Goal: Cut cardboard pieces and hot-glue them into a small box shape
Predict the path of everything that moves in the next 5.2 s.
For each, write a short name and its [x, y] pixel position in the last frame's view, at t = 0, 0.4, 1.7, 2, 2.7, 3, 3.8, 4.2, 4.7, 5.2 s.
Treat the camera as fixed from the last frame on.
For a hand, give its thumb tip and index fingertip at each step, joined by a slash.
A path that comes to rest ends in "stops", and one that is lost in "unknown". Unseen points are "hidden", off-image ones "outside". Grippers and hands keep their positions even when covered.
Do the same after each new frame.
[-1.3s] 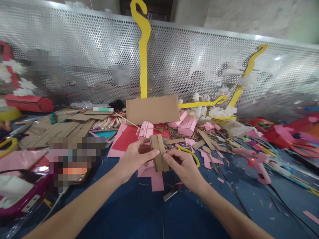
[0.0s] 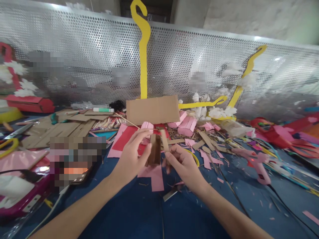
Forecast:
narrow cardboard strip: [165, 144] [148, 151] [142, 132] [142, 131] [143, 132] [143, 131] [143, 132] [144, 132] [146, 134] [148, 136]
red and yellow scissors: [193, 158] [177, 155] [163, 149] [163, 148] [163, 150] stops
left hand: [151, 144]/[154, 132] [156, 148]/[157, 151] [145, 134]/[145, 137] [148, 137]/[149, 138] [148, 138]/[150, 138] [147, 138]/[148, 139] [148, 139]/[149, 141] [150, 141]/[150, 141] [149, 138]/[150, 140] [152, 142]/[152, 140]
right hand: [166, 152]/[167, 157] [171, 149]/[171, 146] [162, 160]/[168, 150] [163, 159]/[170, 147] [163, 163]/[171, 157] [164, 163]/[170, 158] [160, 165]/[168, 156] [160, 165]/[174, 161] [160, 161]/[173, 157] [162, 164]/[170, 154]

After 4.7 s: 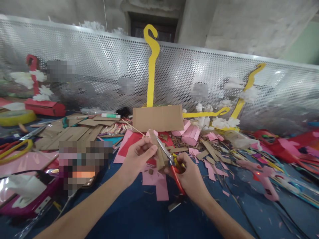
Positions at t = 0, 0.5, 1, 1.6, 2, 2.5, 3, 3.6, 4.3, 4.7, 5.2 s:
narrow cardboard strip: [154, 141] [155, 144] [156, 144] [153, 142] [151, 147] [147, 144] [144, 138] [145, 136] stops
red and yellow scissors: [171, 160] [170, 160] [171, 161] [180, 153] [181, 151] [172, 159] [172, 157] [171, 158] [171, 158] [170, 159] [171, 160]
left hand: [157, 146]/[157, 148] [159, 150]/[159, 148] [161, 152]/[160, 155] [157, 147]/[152, 152] [158, 149]/[155, 151] [156, 148]/[156, 149] [156, 144]/[155, 143] [155, 146]/[155, 145] [155, 147]/[156, 144] [156, 147]/[157, 147] [156, 146]/[158, 146]
right hand: [166, 169]/[178, 166] [167, 172]/[176, 163] [165, 171]/[179, 167] [172, 160]/[179, 158] [175, 157]/[181, 158] [166, 169]/[175, 166] [168, 169]/[177, 163] [168, 169]/[177, 160] [169, 169]/[177, 160] [170, 171]/[179, 165] [170, 170]/[181, 166]

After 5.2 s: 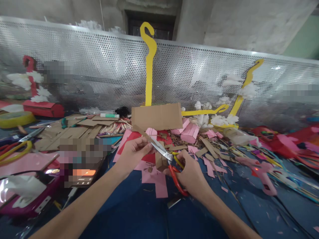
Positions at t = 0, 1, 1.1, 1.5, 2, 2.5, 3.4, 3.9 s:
narrow cardboard strip: [144, 134] [148, 139] [148, 139] [147, 137] [148, 138] stops
left hand: [154, 144]/[157, 145] [158, 149]/[160, 149] [159, 149]/[160, 148] [158, 147]/[157, 149] [157, 149]/[158, 149] [158, 149]/[159, 148] [161, 151]/[160, 152] [157, 150]/[159, 148]

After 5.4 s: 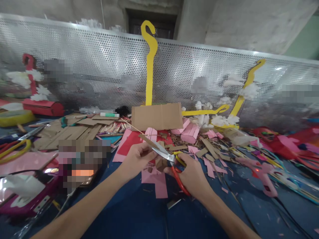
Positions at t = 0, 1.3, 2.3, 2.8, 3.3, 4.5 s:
left hand: [159, 152]/[161, 149] [156, 149]/[158, 148] [157, 149]/[159, 147] [157, 149]/[158, 148] [154, 145]/[155, 147] [153, 144]/[152, 147]

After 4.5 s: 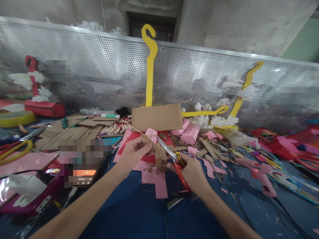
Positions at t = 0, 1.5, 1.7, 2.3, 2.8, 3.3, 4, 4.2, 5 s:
small brown cardboard box: [160, 158] [162, 154] [162, 157] [163, 159] [164, 161] [161, 159] [162, 162] [163, 164] [163, 165]
narrow cardboard strip: [149, 141] [167, 160] [172, 156] [170, 164] [177, 163] [173, 155] [171, 164] [170, 165] [169, 167]
left hand: [153, 145]/[153, 148] [166, 165]/[162, 169] [161, 155]/[160, 158] [162, 156]/[160, 150] [162, 176]/[165, 150] [164, 159]/[164, 147] [166, 159]/[165, 150] [168, 160]/[167, 153] [167, 162]/[167, 152]
right hand: [167, 162]/[182, 168] [166, 167]/[167, 172] [174, 157]/[175, 164] [171, 163]/[167, 167] [178, 159]/[173, 166] [176, 157]/[173, 151] [172, 160]/[174, 167] [170, 162]/[174, 170] [169, 163]/[173, 171]

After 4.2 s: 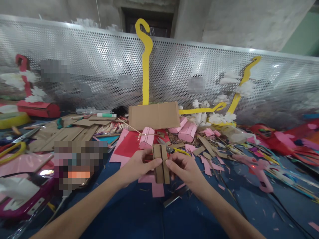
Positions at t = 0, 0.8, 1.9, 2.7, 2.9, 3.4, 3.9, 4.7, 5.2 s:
small brown cardboard box: [159, 163] [159, 164] [159, 166] [158, 169] [159, 168] [160, 180] [159, 181] [159, 171] [159, 172]
narrow cardboard strip: [165, 164] [165, 166] [168, 169] [165, 171] [163, 171] [164, 184] [163, 185] [165, 174] [164, 176]
left hand: [164, 159]/[164, 152] [163, 161]/[163, 150] [164, 162]/[163, 150] [164, 157]/[163, 153] [164, 160]/[164, 153] [168, 171]/[168, 164] [168, 171]/[167, 167] [164, 159]/[166, 153] [165, 158]/[164, 150]
right hand: [166, 161]/[171, 168] [165, 162]/[169, 170] [167, 160]/[169, 169] [163, 162]/[166, 172] [169, 158]/[170, 166] [172, 163]/[166, 160] [171, 162]/[166, 161] [167, 161]/[171, 172] [167, 161]/[170, 173]

